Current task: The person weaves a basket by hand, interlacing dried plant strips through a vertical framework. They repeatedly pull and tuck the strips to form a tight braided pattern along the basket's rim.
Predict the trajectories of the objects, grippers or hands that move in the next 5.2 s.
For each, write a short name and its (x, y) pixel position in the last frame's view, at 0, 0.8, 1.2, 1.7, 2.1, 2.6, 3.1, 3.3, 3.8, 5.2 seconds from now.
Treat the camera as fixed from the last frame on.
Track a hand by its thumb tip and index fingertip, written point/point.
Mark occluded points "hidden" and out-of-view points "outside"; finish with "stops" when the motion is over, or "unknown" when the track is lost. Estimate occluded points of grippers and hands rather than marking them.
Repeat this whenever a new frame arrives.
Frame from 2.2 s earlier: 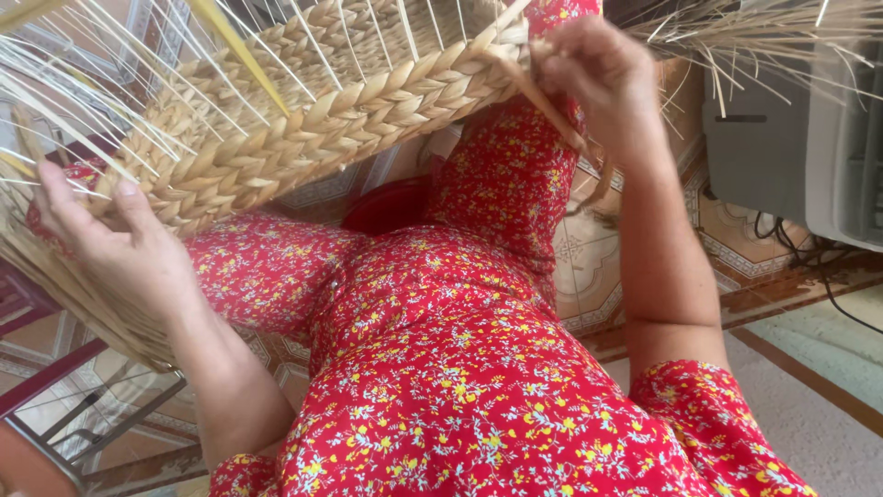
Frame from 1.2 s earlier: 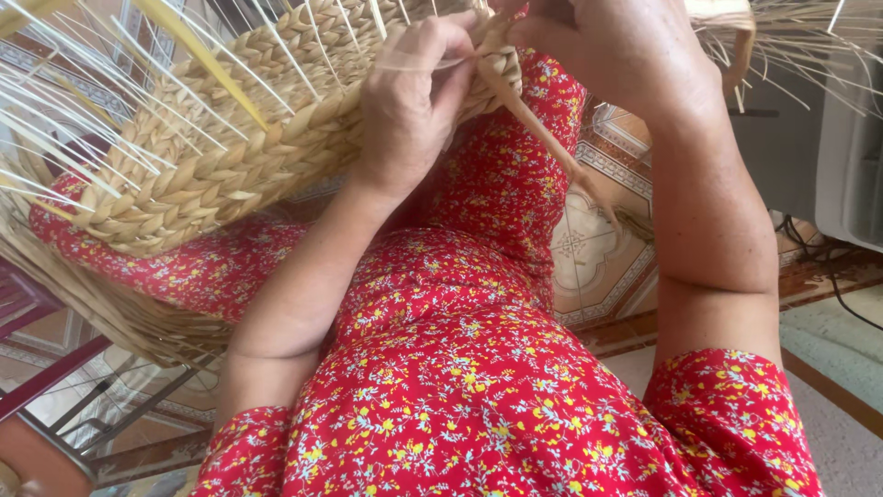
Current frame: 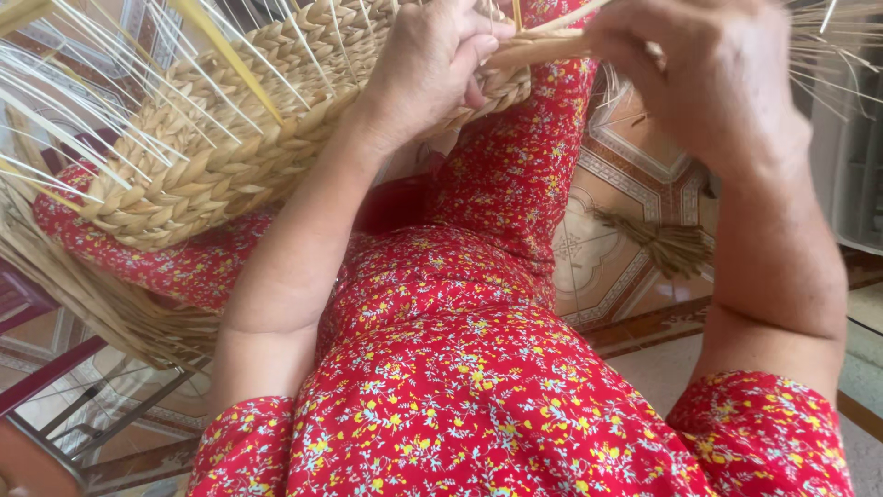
woven basket with upright frame: (290, 124) (304, 120) (304, 117) (298, 119) (298, 118) (307, 117) (307, 110) (309, 113) (422, 55) (268, 161)
left hand: (498, 29)/(500, 17) (505, 20)/(502, 17) (510, 13)/(510, 27) outside (494, 10)/(511, 1) (485, 18)/(507, 4) outside outside (218, 46)/(213, 31) (219, 255)/(214, 238)
right hand: (611, 54)/(617, 51) outside/(532, 0) unknown

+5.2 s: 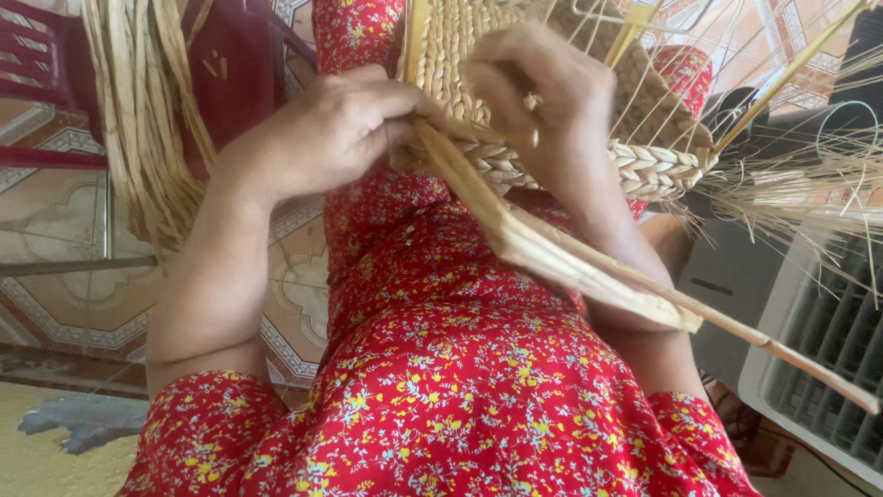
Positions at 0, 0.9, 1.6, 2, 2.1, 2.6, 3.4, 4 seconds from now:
left hand: (422, 132)/(434, 115) (448, 110)/(439, 109) (427, 94)/(444, 86) (461, 105)/(460, 108) (461, 101)/(456, 104) (464, 96)/(463, 107) (470, 104)/(475, 79) (488, 116)/(488, 99)
right hand: (500, 71)/(496, 66) (818, 134)/(827, 104) (492, 169)/(484, 145) (542, 141)/(545, 98) (543, 116)/(533, 65) (502, 142)/(531, 130) (497, 184)/(506, 133) (538, 115)/(538, 84)

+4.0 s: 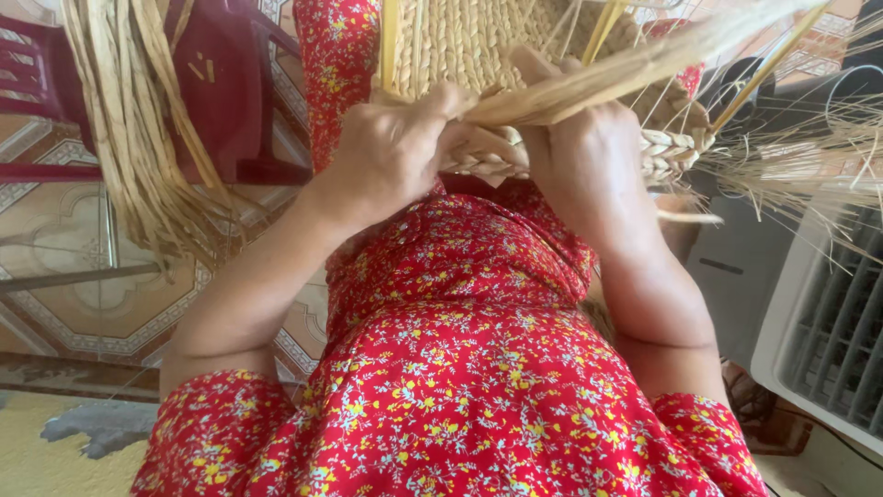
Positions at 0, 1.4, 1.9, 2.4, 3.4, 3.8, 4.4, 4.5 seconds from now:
left hand: (468, 113)/(467, 95) (490, 105)/(479, 79) (499, 100)/(491, 98) (495, 109)/(493, 97) (520, 89)/(516, 105) (515, 98)/(518, 109) (531, 121)/(524, 109) (538, 130)/(528, 121)
right hand: (519, 110)/(516, 78) (519, 192)/(534, 177) (535, 131)/(536, 115) (539, 95)/(540, 78) (539, 126)/(560, 109) (587, 153)/(601, 147) (600, 162)/(609, 160) (625, 151)/(634, 147)

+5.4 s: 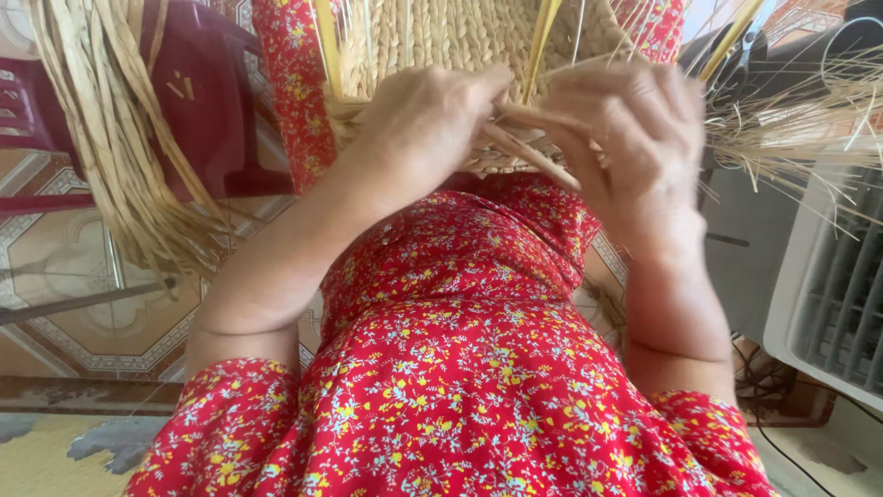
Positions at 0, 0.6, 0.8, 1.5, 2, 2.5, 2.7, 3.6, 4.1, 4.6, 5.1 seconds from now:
woven basket with upright frame: (497, 72) (499, 75) (498, 78) (503, 80) (504, 68) (488, 72) (496, 81) (508, 86) stops
left hand: (493, 92)/(491, 99) (471, 87)/(465, 74) (505, 98)/(500, 71) (516, 105)/(505, 95) (504, 80)/(518, 76) (485, 150)/(515, 85) (501, 169)/(524, 93) (546, 110)/(549, 114) (557, 105)/(556, 104) (564, 106)/(572, 105) (581, 129)/(581, 119)
right hand: (550, 126)/(564, 105) (599, 145)/(622, 136) (540, 188)/(561, 178) (570, 101)/(562, 62) (605, 54)/(600, 31) (634, 91)/(623, 78) (666, 124)/(668, 126) (584, 136)/(584, 111) (610, 165)/(605, 145) (640, 152)/(650, 136) (642, 135)/(626, 113)

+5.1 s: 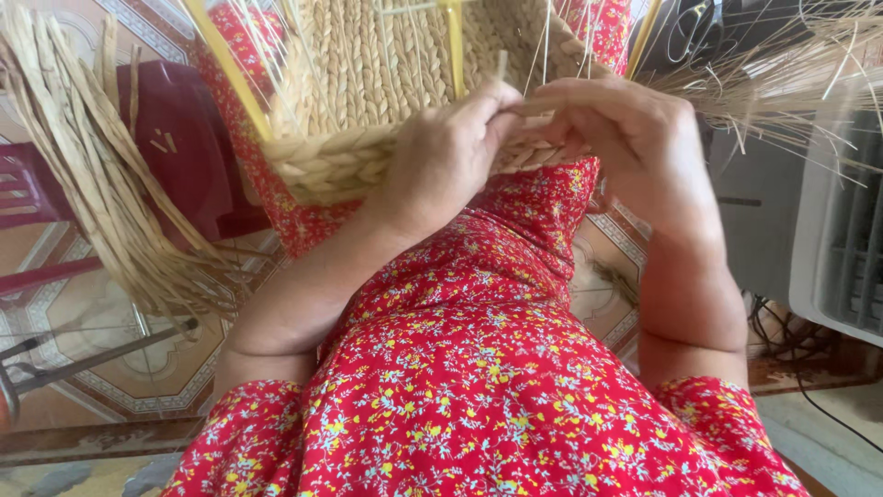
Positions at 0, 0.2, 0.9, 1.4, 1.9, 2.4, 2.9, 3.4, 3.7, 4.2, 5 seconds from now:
left hand: (519, 119)/(516, 109) (507, 124)/(501, 120) (528, 105)/(532, 100) (526, 112)/(523, 94) (539, 108)/(527, 106) (544, 99)/(537, 91) (550, 103)/(549, 80) (583, 123)/(581, 106) (552, 111)/(549, 104) (559, 100)/(553, 91) (591, 89)/(596, 83)
right hand: (575, 115)/(552, 96) (540, 106)/(540, 82) (598, 124)/(625, 112) (561, 184)/(576, 162) (579, 129)/(579, 113) (612, 119)/(618, 107) (648, 114)/(663, 106) (623, 154)/(625, 133) (594, 116)/(592, 94) (590, 98)/(591, 96) (633, 112)/(657, 101)

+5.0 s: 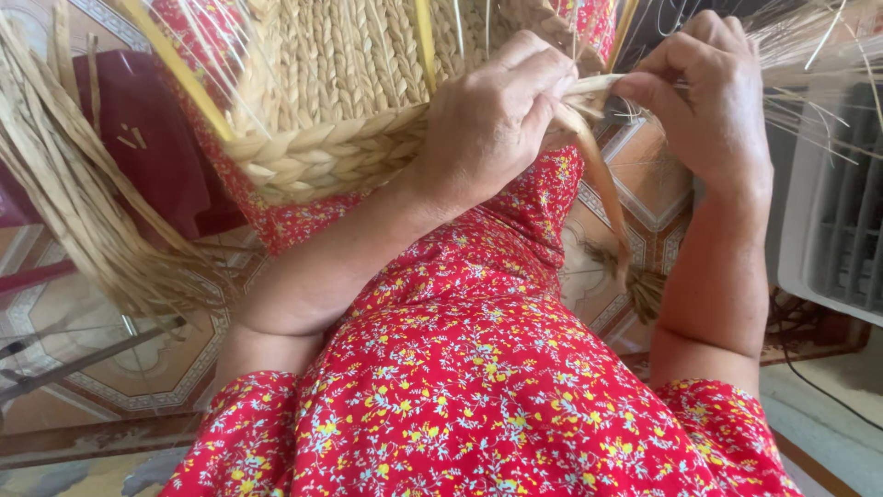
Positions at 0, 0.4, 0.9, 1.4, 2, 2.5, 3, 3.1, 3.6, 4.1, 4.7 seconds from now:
woven basket with upright frame: (400, 86) (391, 91) (391, 91) (391, 91) (391, 91) (391, 88) (367, 94) (367, 95) (369, 98) (373, 97) (377, 96)
long dried plant strip: hidden hidden hidden (150, 243) (562, 159) (790, 275) (588, 87) (586, 81) (591, 80) (627, 82) (720, 44)
left hand: (575, 71)/(581, 65) (21, 150)/(23, 130) (100, 191)/(99, 193) (70, 184)/(81, 171) (429, 241)/(428, 229) (479, 157)/(492, 134) (530, 87)/(533, 56) (529, 84)/(535, 61) (510, 110)/(508, 109) (537, 76)/(528, 69) (555, 88)/(539, 75)
right hand: (623, 92)/(649, 80) (727, 77)/(722, 68) (799, 121)/(791, 119) (720, 109)/(695, 106) (672, 125)/(665, 36) (815, 212)/(853, 205) (587, 98)/(591, 75) (583, 98)/(583, 74) (563, 103)/(563, 59) (555, 124)/(593, 103) (603, 116)/(616, 100)

